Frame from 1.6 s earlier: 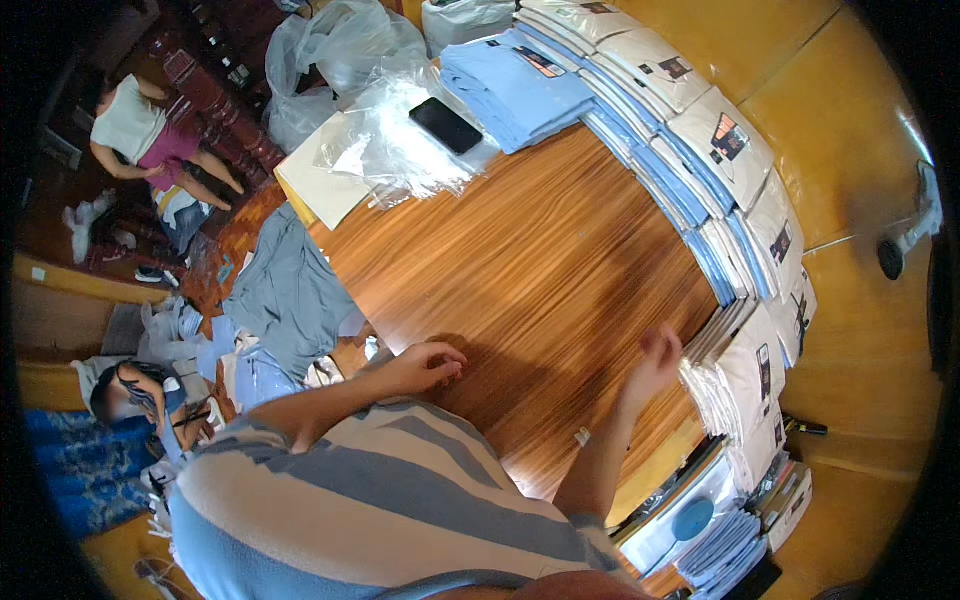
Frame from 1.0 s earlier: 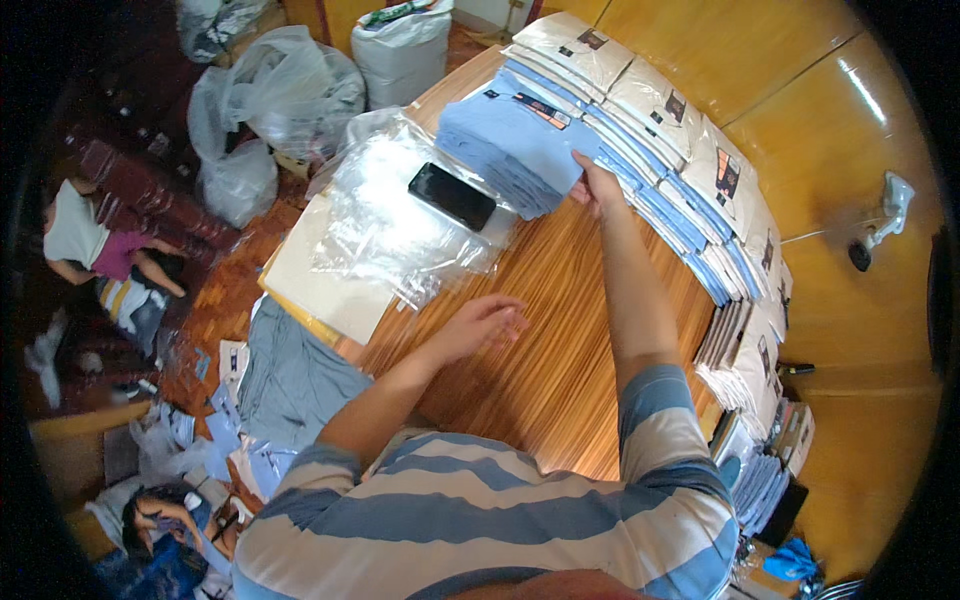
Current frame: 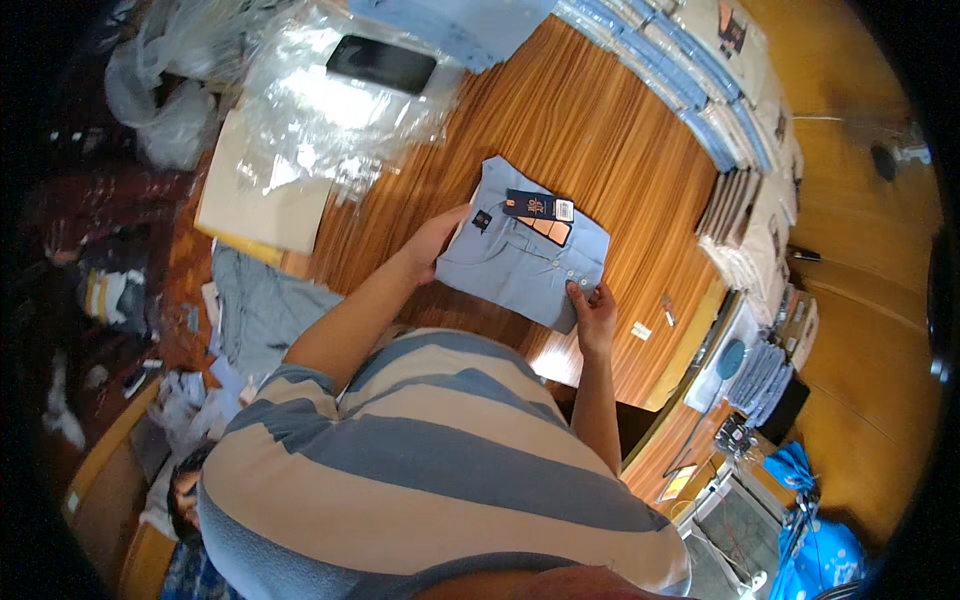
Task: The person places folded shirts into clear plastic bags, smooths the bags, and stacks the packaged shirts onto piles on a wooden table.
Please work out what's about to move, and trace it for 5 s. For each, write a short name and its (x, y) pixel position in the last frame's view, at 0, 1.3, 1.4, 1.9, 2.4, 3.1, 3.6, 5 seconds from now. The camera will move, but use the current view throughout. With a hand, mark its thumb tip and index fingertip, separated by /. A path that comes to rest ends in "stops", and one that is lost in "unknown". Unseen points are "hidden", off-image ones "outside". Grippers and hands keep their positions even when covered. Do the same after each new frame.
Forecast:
light blue folded shirt with tag: (523, 249) (508, 273) (506, 273) (514, 270) (514, 270) (514, 270) (500, 283) (547, 284)
clear plastic bag: hidden hidden hidden hidden (303, 105) (570, 183) (557, 264) (583, 177)
left hand: (477, 210)/(494, 215) (446, 240)/(445, 231) (447, 236)/(447, 232) (408, 236)/(410, 228) (334, 180)/(343, 163) (457, 189)/(463, 175) (416, 269)/(409, 262) (583, 177)/(575, 169)
right hand: (572, 285)/(580, 280) (510, 251)/(514, 224) (521, 262)/(522, 236) (389, 158)/(407, 124) (375, 61)/(375, 73) (698, 307)/(668, 296) (593, 307)/(595, 306) (648, 222)/(665, 220)

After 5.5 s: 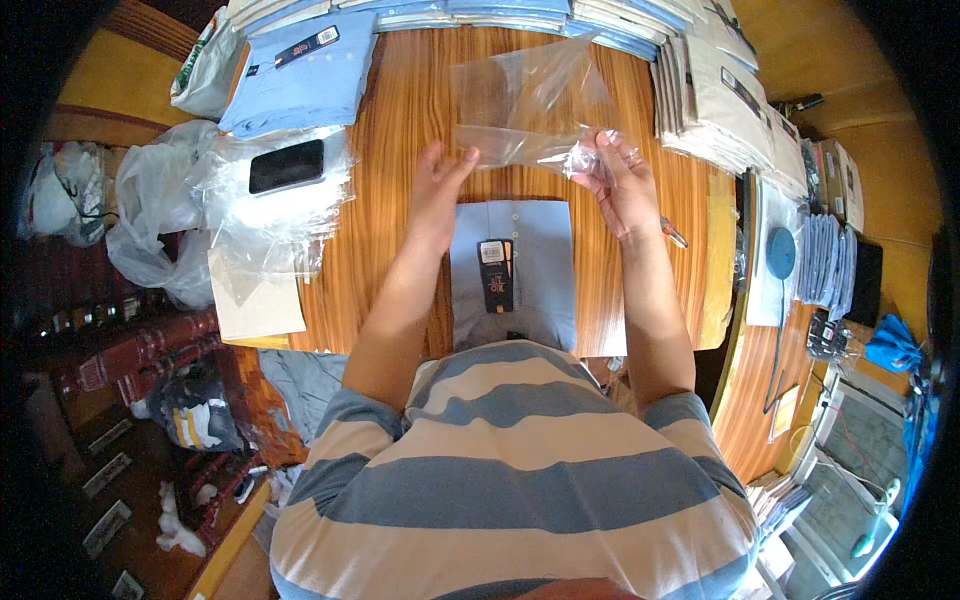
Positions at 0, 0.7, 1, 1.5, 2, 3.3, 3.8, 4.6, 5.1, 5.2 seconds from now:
light blue folded shirt with tag: (513, 274) (513, 274) (513, 274) (513, 274) (513, 274) (513, 274) (513, 274) (493, 238) (485, 217) (488, 215)
clear plastic bag: (533, 108) (505, 153) (494, 151) (462, 166) (491, 175) (494, 219) (501, 240) (487, 228) (491, 210) (494, 208)
left hand: (466, 151)/(450, 146) (475, 169)/(460, 157) (462, 175)/(426, 153) (436, 172)/(427, 166) (464, 187)/(449, 179) (463, 270)/(462, 248) (456, 284)/(456, 275) (529, 284)/(527, 279) (536, 356)/(548, 284) (509, 352)/(514, 286)
right hand: (604, 136)/(590, 134) (567, 187)/(568, 184) (561, 189)/(570, 184) (548, 185)/(554, 185) (579, 203)/(581, 202) (568, 252)/(573, 239) (573, 272)/(580, 267) (582, 275)/(574, 283) (543, 264)/(546, 244) (550, 265)/(552, 241)

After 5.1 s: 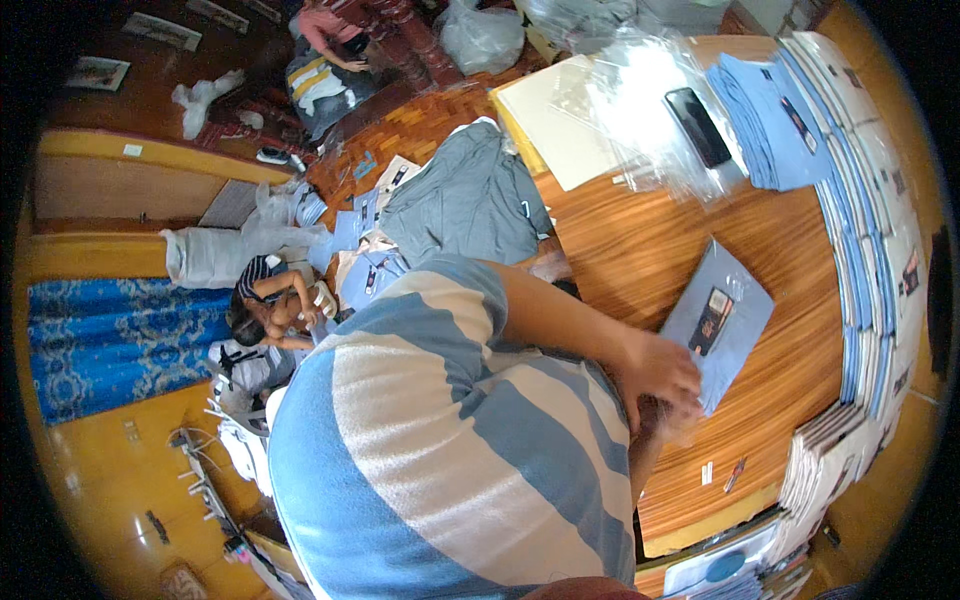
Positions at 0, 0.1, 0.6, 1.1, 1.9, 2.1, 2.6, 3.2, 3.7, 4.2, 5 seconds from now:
light blue folded shirt with tag: (717, 325) (717, 327) (696, 355) (721, 338) (739, 342) stops
clear plastic bag: (717, 325) (717, 327) (699, 362) (718, 343) (717, 329) (716, 329) (723, 331) (717, 327) (715, 333) (714, 336) (715, 347)
left hand: (633, 423)/(700, 406) (620, 396)/(688, 380) (664, 410)/(678, 401) (741, 319)/(756, 289) (685, 395)/(705, 399) (683, 396)/(704, 404) (700, 398)/(717, 408) (682, 388)/(705, 411) (685, 398)/(703, 415) (685, 401)/(701, 415) unknown
right hand: (672, 382)/(686, 376) (670, 387)/(688, 380) (640, 450)/(664, 450) (714, 386)/(709, 377) (682, 421)/(689, 418) (674, 435)/(680, 430) (665, 417)/(681, 408) (666, 413)/(672, 404) (647, 423)/(657, 412) (634, 420)/(643, 406) (630, 395)/(644, 387)

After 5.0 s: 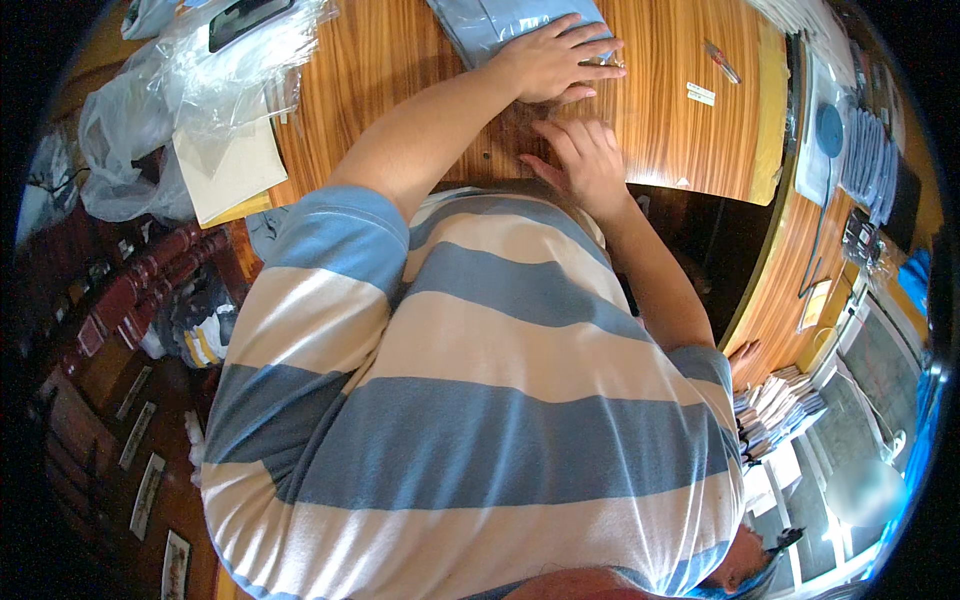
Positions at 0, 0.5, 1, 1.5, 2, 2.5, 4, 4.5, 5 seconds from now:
light blue folded shirt with tag: (518, 15) (518, 15) (518, 15) (518, 15) (520, 25) (505, 27) (520, 27) (499, 6) outside
clear plastic bag: (522, 30) (521, 29) (531, 62) (522, 60) (520, 27) (505, 27) (522, 25) (499, 4) outside
right hand: (543, 158)/(538, 139) (548, 194)/(534, 173) (606, 180)/(601, 130) (607, 149)/(612, 139) (588, 92)/(582, 93) (594, 42)/(588, 58) (545, 32)/outside (496, 16)/outside (504, 23)/outside

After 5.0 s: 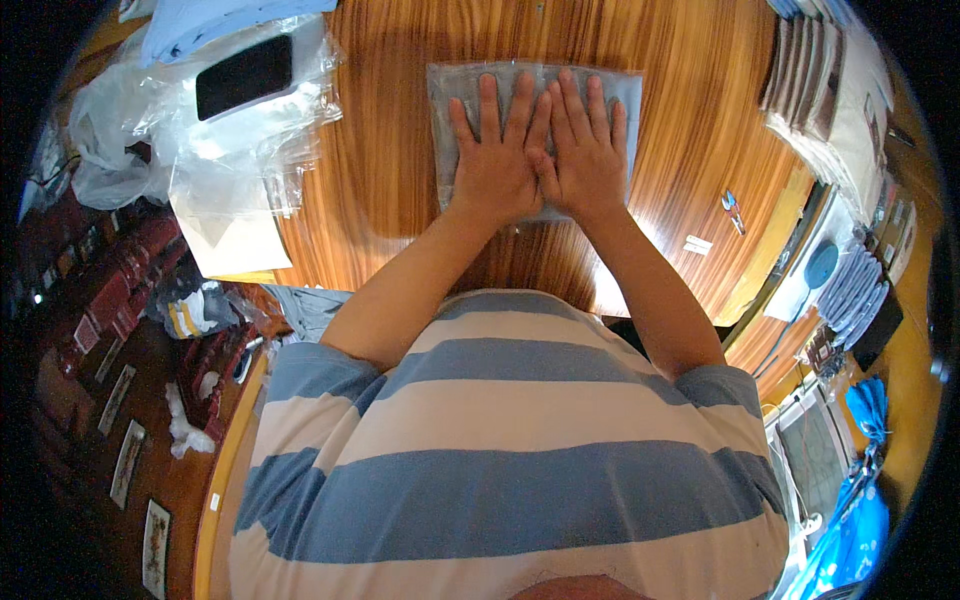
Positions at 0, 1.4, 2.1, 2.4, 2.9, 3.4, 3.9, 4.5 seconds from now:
light blue folded shirt with tag: (534, 141) (521, 193) (571, 239) (541, 173) (886, 177) (869, 126) (868, 121) hidden
clear plastic bag: (534, 141) (520, 187) (571, 231) (539, 169) (886, 178) (869, 126) (868, 121) hidden
left hand: (545, 156)/(543, 98) (482, 174)/(443, 106) (425, 149)/(503, 158) (452, 157)/(450, 129) (845, 86)/(830, 44) (835, 59)/(794, 17) (570, 73)/(563, 51) (585, 25)/(580, 28)
right hand: (527, 147)/(555, 88) (572, 145)/(615, 120) (517, 282)/(539, 257) (615, 182)/(632, 175) (877, 179)/(870, 174) (873, 144)/(856, 124) (742, 182)/(724, 166) (581, 26)/(566, 27)

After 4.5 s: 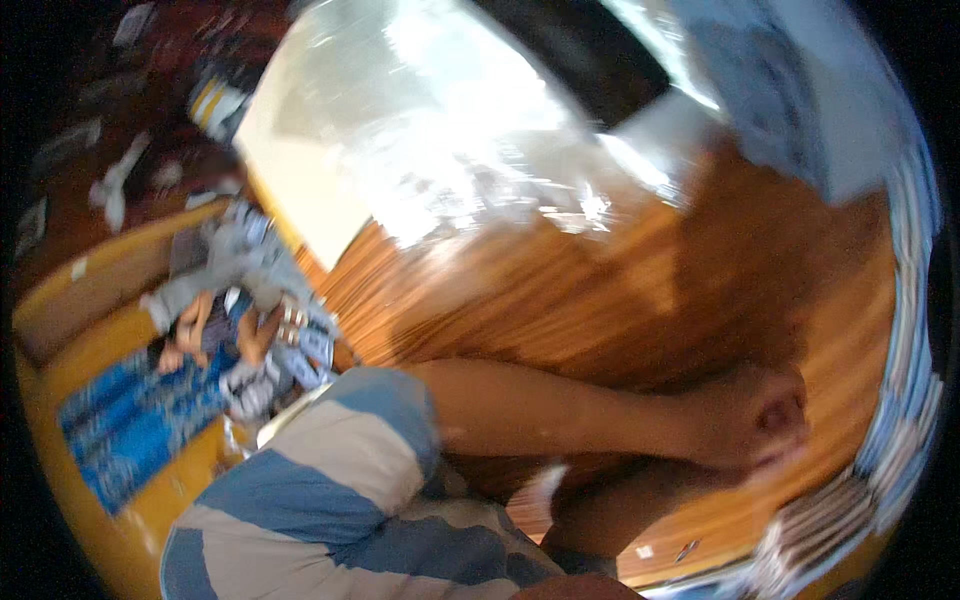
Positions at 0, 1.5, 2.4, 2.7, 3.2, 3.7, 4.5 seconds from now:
left hand: (792, 443)/(785, 426) (776, 482)/(752, 462) (775, 468)/(751, 455) (764, 470)/(744, 458) (739, 464)/(743, 450) (727, 466)/(726, 455) (741, 451)/(746, 447)
right hand: (785, 421)/(779, 406) (787, 481)/(788, 468) (743, 461)/(746, 447) (734, 460)/(738, 444) (704, 455)/(713, 437) (676, 456)/(690, 436) (650, 474)/(674, 453)

